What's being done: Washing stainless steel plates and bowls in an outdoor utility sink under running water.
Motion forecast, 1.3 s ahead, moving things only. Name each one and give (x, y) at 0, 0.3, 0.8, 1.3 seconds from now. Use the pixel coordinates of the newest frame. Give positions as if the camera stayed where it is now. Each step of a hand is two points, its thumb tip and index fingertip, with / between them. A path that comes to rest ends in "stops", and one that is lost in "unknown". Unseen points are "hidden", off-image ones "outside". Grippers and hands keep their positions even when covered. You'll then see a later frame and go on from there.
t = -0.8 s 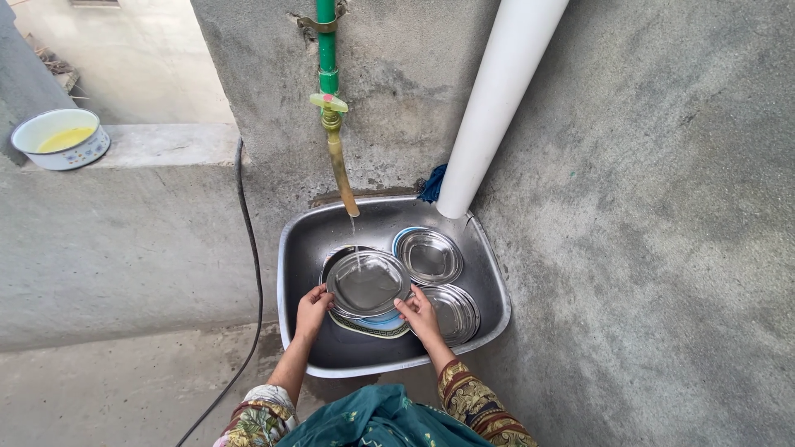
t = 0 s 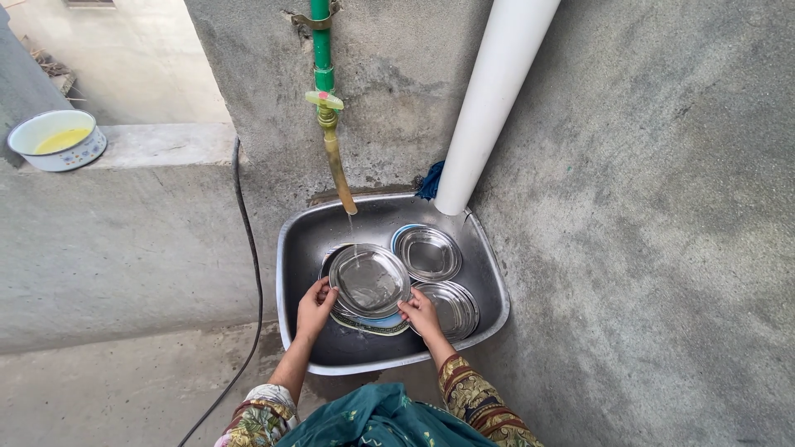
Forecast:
left hand: (337, 289)/(333, 278) (330, 292)/(327, 288) (339, 299)/(333, 295) (328, 293)/(326, 291)

